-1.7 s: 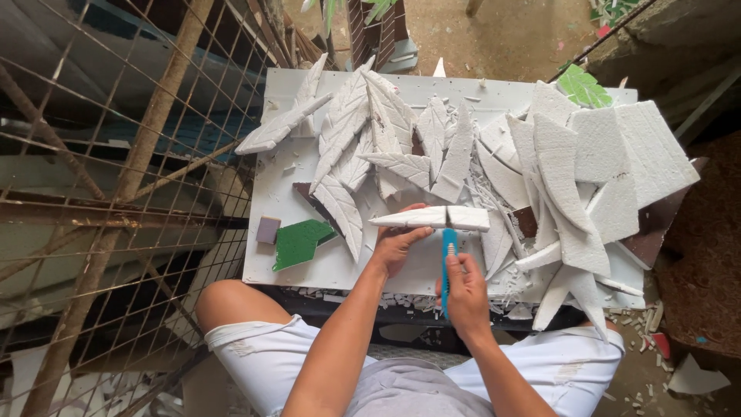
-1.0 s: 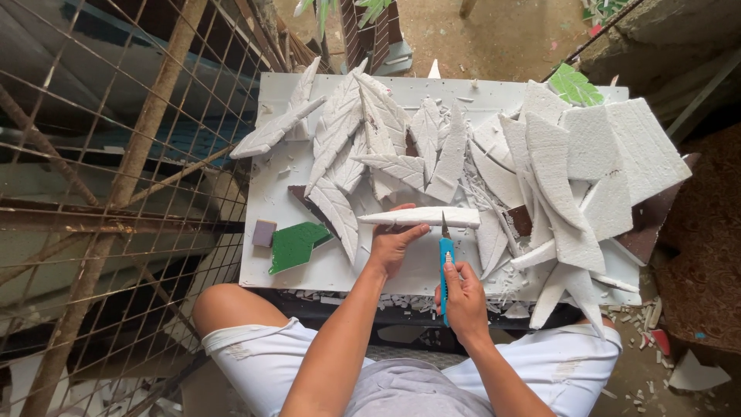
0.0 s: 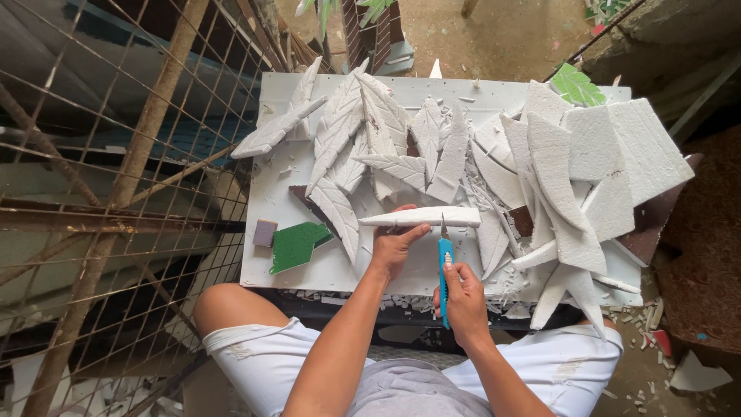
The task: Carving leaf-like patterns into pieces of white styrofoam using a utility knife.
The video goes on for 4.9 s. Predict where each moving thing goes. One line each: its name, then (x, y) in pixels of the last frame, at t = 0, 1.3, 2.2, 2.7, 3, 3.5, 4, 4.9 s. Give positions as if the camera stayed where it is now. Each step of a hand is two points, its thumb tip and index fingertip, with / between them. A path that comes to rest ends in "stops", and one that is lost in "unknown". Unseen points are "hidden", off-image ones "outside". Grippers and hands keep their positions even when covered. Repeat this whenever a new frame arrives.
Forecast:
blue utility knife: (445, 268) (430, 260) (478, 218) (469, 258) (452, 275) (449, 277) (449, 274) (443, 266)
long carved styrofoam leaf: (421, 217) (423, 219) (423, 221) (406, 217) stops
right hand: (447, 264)/(442, 280) (432, 254)/(426, 267) (462, 224)/(469, 227) (473, 254)/(467, 252) (453, 270)/(447, 271) (451, 270)/(443, 273) (450, 270)/(443, 273) (445, 263)/(438, 265)

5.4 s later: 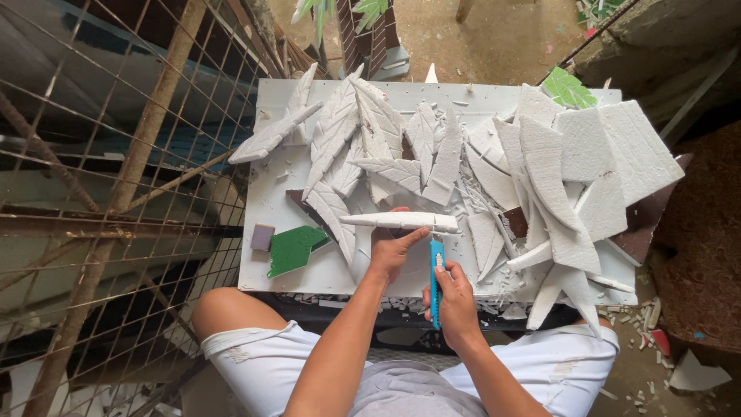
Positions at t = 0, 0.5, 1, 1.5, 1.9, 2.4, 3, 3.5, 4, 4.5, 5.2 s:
blue utility knife: (437, 271) (435, 269) (459, 256) (458, 230) (456, 269) (476, 264) (450, 268) (448, 269) (443, 266) (448, 271) (489, 238)
long carved styrofoam leaf: (401, 221) (402, 222) (400, 220) (396, 224) (388, 224) (387, 223) (387, 223) (386, 223) (385, 224) (387, 224) (423, 207)
left hand: (427, 230)/(409, 212) (429, 234)/(413, 214) (429, 233)/(405, 208) (436, 243)/(411, 209) (436, 233)/(410, 212) (425, 230)/(404, 214) (424, 229)/(406, 214) (425, 229)/(404, 214) (437, 231)/(410, 213) (436, 233)/(411, 213) (366, 218)/(361, 207)
right hand: (437, 267)/(432, 272) (436, 262)/(430, 267) (453, 254)/(457, 252) (440, 232)/(453, 227) (458, 268)/(453, 265) (472, 266)/(475, 262) (448, 269)/(445, 265) (447, 267)/(443, 266) (442, 265)/(437, 262) (449, 266)/(444, 262) (466, 228)/(478, 236)

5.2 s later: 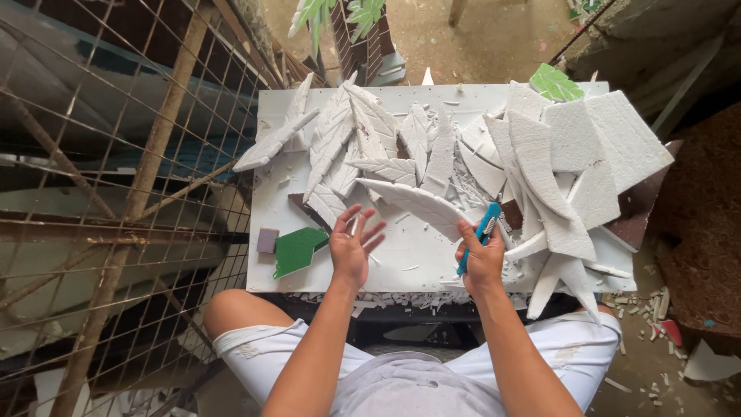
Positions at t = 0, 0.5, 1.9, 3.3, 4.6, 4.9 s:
blue utility knife: (484, 229) (452, 230) (451, 230) (468, 229) (484, 194) (455, 229)
long carved styrofoam leaf: (419, 203) (339, 182) (277, 156) stops
short carved styrofoam leaf: (328, 207) hidden (368, 236) (440, 204) (414, 211) (388, 215)
left hand: (365, 216)/(360, 206) (355, 193)/(343, 190) (356, 250)/(367, 220) (421, 222)/(416, 219) (424, 231)/(418, 217) (419, 223)/(407, 212)
right hand: (462, 221)/(473, 228) (433, 229)/(441, 238) (433, 229)/(439, 238) (440, 225)/(454, 233) (455, 188)/(470, 196) (450, 222)/(447, 227)

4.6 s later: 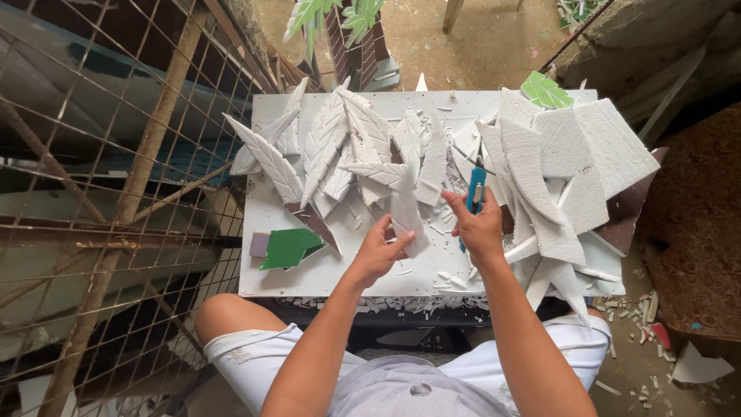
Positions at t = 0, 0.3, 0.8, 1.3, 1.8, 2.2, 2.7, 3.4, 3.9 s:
blue utility knife: (475, 197) (446, 231) (427, 258) (425, 260) (424, 258) (423, 256) (421, 255) (415, 253) (449, 234)
short carved styrofoam leaf: (405, 213) (379, 217) (378, 218) (380, 218) stops
right hand: (446, 190)/(461, 198) (441, 224)/(438, 229) (426, 253)/(420, 250) (425, 255)/(417, 250) (424, 253)/(416, 247) (422, 250)/(415, 245) (420, 251)/(413, 247) (415, 247)/(407, 242) (433, 235)/(446, 229)

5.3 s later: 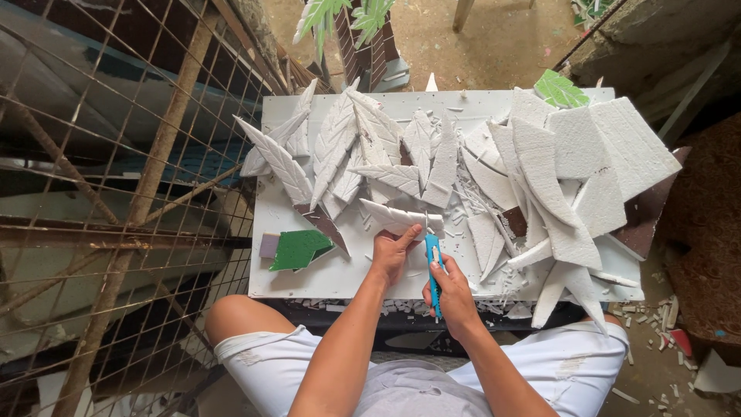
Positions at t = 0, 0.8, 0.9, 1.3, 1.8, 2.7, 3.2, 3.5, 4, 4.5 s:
blue utility knife: (434, 263) (429, 261) (428, 258) (424, 256) (420, 253) (463, 214) (441, 215) (424, 207) (437, 255) (424, 265)
left hand: (424, 227)/(412, 214) (424, 227)/(415, 215) (424, 227)/(415, 215) (421, 229)/(415, 220) (424, 228)/(417, 220) (422, 225)/(410, 216) (422, 229)/(411, 215) (433, 232)/(418, 232) (415, 227)/(408, 223) (413, 229)/(400, 228)
right hand: (434, 264)/(426, 258) (428, 262)/(421, 256) (427, 259)/(420, 253) (425, 257)/(416, 251) (421, 254)/(414, 251) (442, 228)/(460, 214) (421, 232)/(435, 218) (415, 225)/(424, 210) (441, 262)/(442, 242) (429, 272)/(428, 249)

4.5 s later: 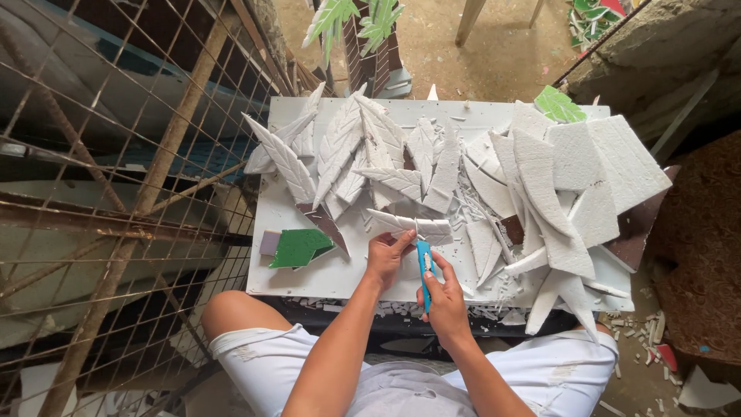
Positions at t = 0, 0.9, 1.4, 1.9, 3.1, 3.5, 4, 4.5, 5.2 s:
blue utility knife: (424, 266) (421, 265) (418, 265) (418, 265) (407, 259) (425, 249) (471, 223) (483, 235) (419, 267)
short carved styrofoam leaf: (409, 226) (409, 226) (410, 227) (411, 227) (413, 227) (412, 225) (419, 231) (428, 231) (428, 230)
left hand: (413, 232)/(399, 231) (413, 232)/(413, 237) (412, 232)/(397, 241) (412, 232)/(398, 243) (420, 233)/(411, 242) (421, 229)/(415, 231) (422, 233)/(414, 227) (417, 233)/(412, 230) (414, 234)/(410, 240)
right hand: (428, 273)/(428, 251) (423, 270)/(423, 251) (421, 266)/(419, 250) (421, 268)/(420, 251) (410, 262)/(413, 246) (427, 251)/(431, 238) (451, 237)/(469, 225) (482, 242)/(480, 236) (420, 271)/(411, 273)

